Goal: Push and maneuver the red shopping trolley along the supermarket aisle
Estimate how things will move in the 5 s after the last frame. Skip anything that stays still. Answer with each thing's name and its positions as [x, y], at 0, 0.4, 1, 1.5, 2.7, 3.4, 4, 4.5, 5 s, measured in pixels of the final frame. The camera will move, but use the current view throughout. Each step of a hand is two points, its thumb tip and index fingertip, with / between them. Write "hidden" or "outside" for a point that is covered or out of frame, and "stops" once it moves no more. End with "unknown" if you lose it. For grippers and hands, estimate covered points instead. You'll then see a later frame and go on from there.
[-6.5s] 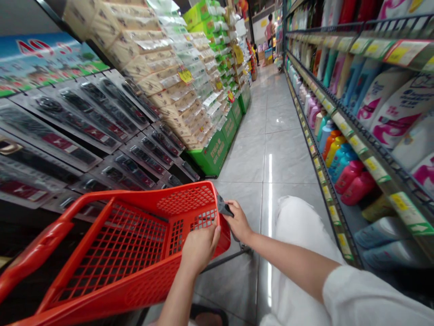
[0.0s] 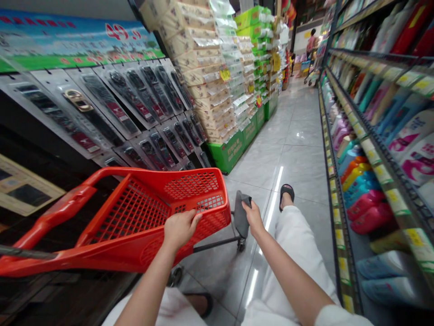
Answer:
red shopping trolley: [153, 220] [154, 218] [156, 217] [157, 215] [158, 214] [158, 212] [159, 209] [166, 209] [170, 203]
grey cleaning cloth: [241, 210] [238, 208] [233, 206] [236, 202] [235, 202] [243, 197] [209, 195] [217, 190] [216, 195]
left hand: [201, 213]/[193, 221] [201, 213]/[192, 221] [202, 212]/[193, 220] [207, 205]/[200, 212] [213, 195]/[207, 201] [205, 200]/[203, 195] [175, 208]/[169, 216] [187, 201]/[182, 210] [191, 203]/[185, 213]

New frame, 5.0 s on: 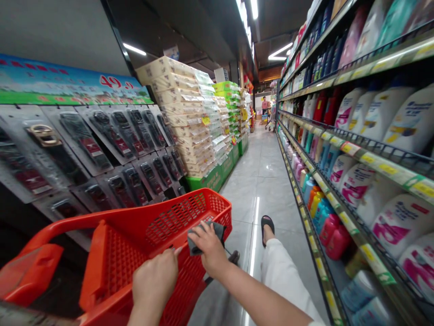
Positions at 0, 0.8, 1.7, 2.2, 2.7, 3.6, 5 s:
red shopping trolley: [149, 254] [154, 261] [150, 263] [149, 262] [150, 259] [150, 261] [154, 256]
grey cleaning cloth: [203, 237] [237, 214] [215, 229] [230, 211] [231, 238] [217, 234] hidden
left hand: [176, 250]/[167, 266] [183, 251]/[173, 268] [182, 249]/[173, 266] [183, 247]/[173, 265] [184, 244]/[173, 261] [186, 246]/[175, 263] [189, 237]/[182, 250]
right hand: [206, 249]/[187, 235] [234, 216]/[233, 207] [220, 237]/[212, 223] [229, 218]/[227, 203] [232, 233]/[230, 223] [215, 244]/[218, 228] unknown

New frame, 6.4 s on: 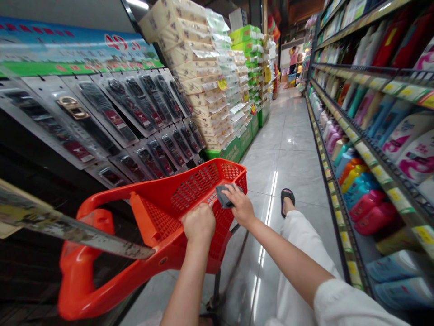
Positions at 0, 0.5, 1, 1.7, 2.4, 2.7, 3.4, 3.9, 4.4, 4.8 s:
red shopping trolley: [180, 219] [180, 219] [178, 220] [179, 219] [172, 232] [160, 253] [154, 273] [150, 269] [148, 268] [151, 260]
grey cleaning cloth: [224, 197] [225, 195] [249, 183] [220, 209] [219, 201] [194, 232] [209, 231] [203, 192] [206, 205] [170, 232]
left hand: [208, 205]/[204, 215] [208, 204]/[203, 215] [206, 209]/[200, 221] [211, 203]/[203, 216] [46, 257]/[85, 225] [35, 264]/[110, 255] [47, 258]/[113, 254] [49, 256]/[112, 255] [49, 256]/[114, 254] [55, 254]/[116, 254]
right hand: [237, 204]/[223, 189] [235, 202]/[220, 191] [250, 181]/[245, 174] [227, 214]/[215, 204] [226, 214]/[212, 196] [208, 237]/[185, 223] [212, 228]/[193, 214] [213, 199]/[204, 186] [219, 213]/[206, 198] [190, 241]/[172, 223]

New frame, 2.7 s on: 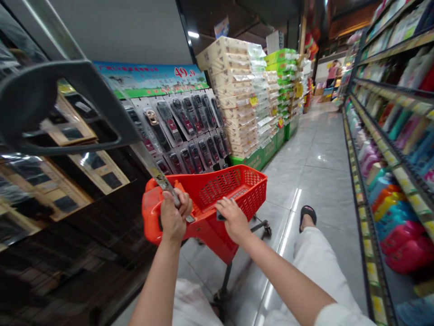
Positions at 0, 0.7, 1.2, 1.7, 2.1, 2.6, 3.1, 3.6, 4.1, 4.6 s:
red shopping trolley: [210, 208] [206, 219] [204, 217] [203, 215] [204, 212] [203, 213] [203, 209] [204, 207] [209, 200] [209, 196]
grey cleaning cloth: [221, 214] [233, 216] [230, 186] [231, 197] [205, 208] [206, 209] [261, 188] [237, 199] [231, 214] [228, 211]
left hand: [166, 192]/[184, 203] [166, 193]/[184, 204] [166, 192]/[184, 204] [167, 192]/[184, 204] [168, 192]/[185, 204] [168, 193]/[185, 204] [167, 192]/[185, 204] [173, 188]/[189, 200] [182, 181]/[196, 194] [189, 177]/[201, 190]
right hand: [231, 220]/[215, 205] [234, 214]/[221, 200] [238, 192]/[231, 181] [240, 206]/[231, 192] [218, 218]/[207, 203] [211, 224]/[202, 207] [261, 193]/[259, 183] [244, 211]/[237, 200] [238, 221]/[232, 210] [238, 222]/[228, 206]

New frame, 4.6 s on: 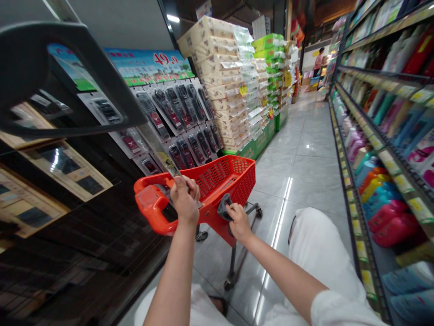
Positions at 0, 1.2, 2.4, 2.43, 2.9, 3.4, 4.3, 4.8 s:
red shopping trolley: [202, 196] [209, 193] [213, 190] [213, 190] [214, 187] [215, 186] stops
grey cleaning cloth: [224, 207] [236, 195] [242, 190] [240, 193] [243, 191] [248, 189] [238, 216] [233, 217]
right hand: [235, 218]/[224, 202] [246, 203]/[234, 194] [241, 202]/[242, 188] [239, 205]/[240, 189] [239, 200]/[243, 190] [243, 196]/[247, 187] [236, 225]/[239, 210] [233, 229]/[234, 210]

